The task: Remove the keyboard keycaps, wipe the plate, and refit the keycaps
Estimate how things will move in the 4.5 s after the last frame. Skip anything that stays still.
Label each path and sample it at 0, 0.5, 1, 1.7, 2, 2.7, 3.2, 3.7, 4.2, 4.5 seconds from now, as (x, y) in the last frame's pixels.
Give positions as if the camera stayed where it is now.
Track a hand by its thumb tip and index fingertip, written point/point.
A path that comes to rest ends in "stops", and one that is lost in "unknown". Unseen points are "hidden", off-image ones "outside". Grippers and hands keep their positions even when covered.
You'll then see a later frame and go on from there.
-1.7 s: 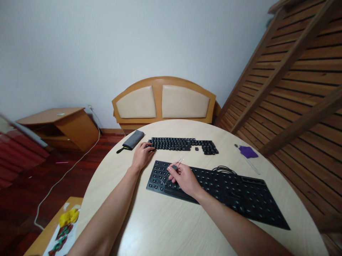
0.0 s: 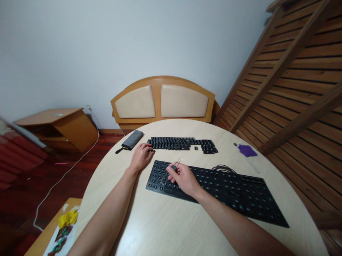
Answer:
black keyboard base: (212, 188) (212, 188) (212, 188) (211, 189) (211, 189) (205, 190) stops
wire keycap puller: (173, 169) (173, 169) (175, 167) (198, 171) (199, 174) (197, 178) (195, 180) (190, 179) (192, 176) (194, 173)
black spacebar keycap: (175, 191) (175, 191) (175, 191) (175, 191) (175, 191) (175, 191) (175, 191) (175, 191) (182, 196) (182, 195)
left hand: (153, 152)/(153, 151) (152, 150)/(153, 149) (154, 161)/(159, 158) (178, 197)/(178, 192) (178, 196)/(177, 194) (178, 202)/(176, 193) (182, 200)/(179, 195) (186, 203)/(183, 194) (183, 201)/(182, 195) (183, 198)/(183, 192)
right hand: (166, 167)/(167, 171) (166, 168)/(166, 171) (170, 162)/(168, 169) (188, 169)/(189, 174) (190, 173)/(190, 177) (188, 180)/(189, 184) (187, 183)/(188, 186) (185, 178)/(186, 187) (184, 174)/(186, 183) (188, 168)/(189, 177)

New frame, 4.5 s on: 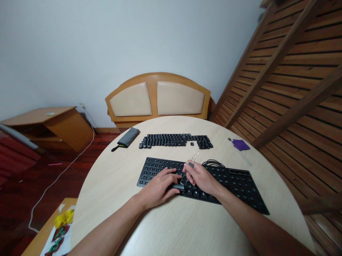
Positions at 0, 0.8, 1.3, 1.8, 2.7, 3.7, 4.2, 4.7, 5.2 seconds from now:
black keyboard base: (200, 183) (200, 183) (200, 183) (200, 183) (200, 183) (200, 183) (200, 183) (188, 181) (187, 181)
wire keycap puller: (190, 167) (191, 167) (190, 167) (189, 168) (190, 168) (189, 168) (190, 167) (190, 171) (188, 174)
black spacebar keycap: (176, 186) (168, 168) (167, 167) (163, 148) (163, 148) stops
left hand: (180, 192)/(179, 186) (166, 171)/(169, 167) (159, 167)/(164, 164) (158, 148)/(160, 148) (157, 149)/(159, 146) (157, 149)/(158, 146) (175, 170)/(176, 158) (169, 186)/(173, 170) (180, 201)/(177, 189)
right hand: (184, 163)/(185, 171) (183, 163)/(184, 173) (183, 164)/(184, 173) (182, 165)/(183, 175) (182, 165)/(183, 175) (182, 165)/(183, 176) (183, 164)/(184, 174) (180, 171)/(182, 176) (179, 176)/(180, 184)

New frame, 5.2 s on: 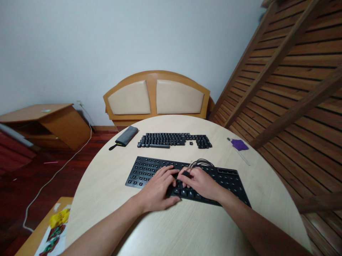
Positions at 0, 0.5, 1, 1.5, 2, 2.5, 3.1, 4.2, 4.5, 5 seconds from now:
black keyboard base: (186, 181) (186, 181) (186, 181) (186, 181) (186, 181) (186, 181) (186, 181) (180, 180) stops
small black keycap: hidden hidden (174, 188) (171, 174) (172, 148) stops
left hand: (179, 201)/(176, 189) (177, 196)/(175, 190) (175, 193)/(174, 188) (172, 178)/(172, 174) (171, 150)/(173, 147) (171, 148)/(173, 147) (171, 149)/(173, 147) (173, 181)/(175, 166) (174, 196)/(174, 183) (180, 201)/(176, 190)
right hand: (178, 176)/(179, 184) (178, 174)/(178, 182) (180, 168)/(179, 176) (184, 165)/(181, 173) (182, 166)/(181, 174) (181, 167)/(181, 175) (181, 167)/(180, 176) (181, 169)/(180, 177) (179, 173)/(179, 180) (177, 180)/(183, 190)

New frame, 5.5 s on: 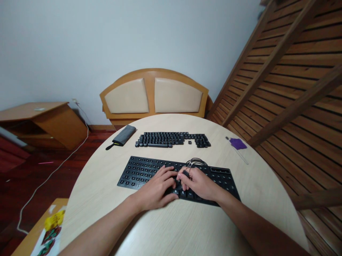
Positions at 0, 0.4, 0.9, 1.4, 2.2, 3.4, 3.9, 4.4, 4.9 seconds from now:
wire keycap puller: (185, 174) (185, 173) (186, 173) (187, 169) (194, 160) (195, 161) (192, 162) (181, 170) (160, 171)
small black keycap: (176, 192) (176, 192) (175, 191) (175, 191) (174, 150) (174, 146) stops
left hand: (178, 198)/(175, 192) (178, 199)/(175, 192) (177, 198)/(173, 192) (176, 196)/(174, 191) (173, 153)/(174, 150) (174, 148)/(175, 146) (177, 153)/(179, 150) (174, 177)/(176, 166) (165, 170)/(167, 173)
right hand: (178, 174)/(178, 180) (178, 174)/(178, 180) (177, 173)/(179, 180) (179, 168)/(180, 174) (189, 157)/(187, 164) (189, 158)/(187, 166) (186, 160)/(186, 168) (178, 173)/(173, 172) (181, 202)/(176, 179)

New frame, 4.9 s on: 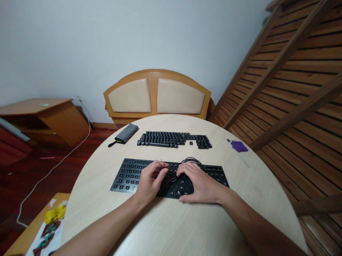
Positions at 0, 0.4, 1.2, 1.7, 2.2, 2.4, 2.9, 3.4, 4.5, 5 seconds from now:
wire keycap puller: (162, 169) (166, 175) (170, 182) (166, 174) (166, 174) (168, 176) (169, 179) (169, 178) (167, 171) (167, 170)
small black keycap: hidden hidden hidden hidden hidden hidden hidden (178, 190) (184, 150) (182, 146)
left hand: (166, 169)/(168, 172) (171, 174)/(171, 176) (175, 185)/(176, 185) (168, 168)/(170, 174) (171, 175)/(172, 177) (173, 178)/(173, 179) (174, 183)/(174, 182) (172, 181)/(173, 183) (170, 170)/(172, 170) (170, 170)/(172, 171)
right hand: (181, 201)/(177, 178) (179, 198)/(181, 188) (178, 196)/(176, 189) (178, 195)/(178, 191) (178, 195)/(179, 191) (178, 194)/(179, 191) (177, 194)/(180, 191) (178, 195)/(180, 191) (186, 151)/(185, 150) (183, 147)/(182, 146)

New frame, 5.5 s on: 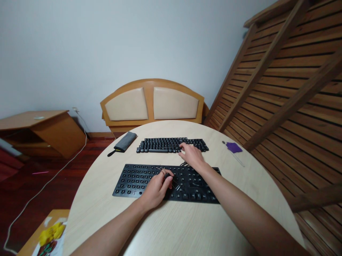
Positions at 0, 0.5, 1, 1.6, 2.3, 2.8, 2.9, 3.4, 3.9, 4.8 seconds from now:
wire keycap puller: (167, 176) (167, 177) (169, 183) (169, 182) (170, 182) (169, 182) stops
small black keycap: hidden hidden hidden hidden (183, 196) (183, 195) (183, 194) (187, 165) (185, 151) (184, 151)
left hand: (171, 176)/(173, 177) (171, 177)/(172, 178) (174, 183)/(174, 184) (174, 184)/(171, 192) (174, 183)/(169, 194) (174, 183)/(168, 196) (172, 178)/(165, 192) (172, 175)/(167, 191) (173, 177)/(167, 193) (174, 179)/(170, 192)
right hand: (180, 153)/(180, 147) (189, 204)/(185, 186) (183, 201)/(183, 194) (181, 202)/(182, 195) (182, 203)/(184, 197) (182, 203)/(185, 197) (182, 201)/(187, 196) (187, 167)/(187, 164) (186, 153)/(185, 151) (187, 159)/(187, 156)

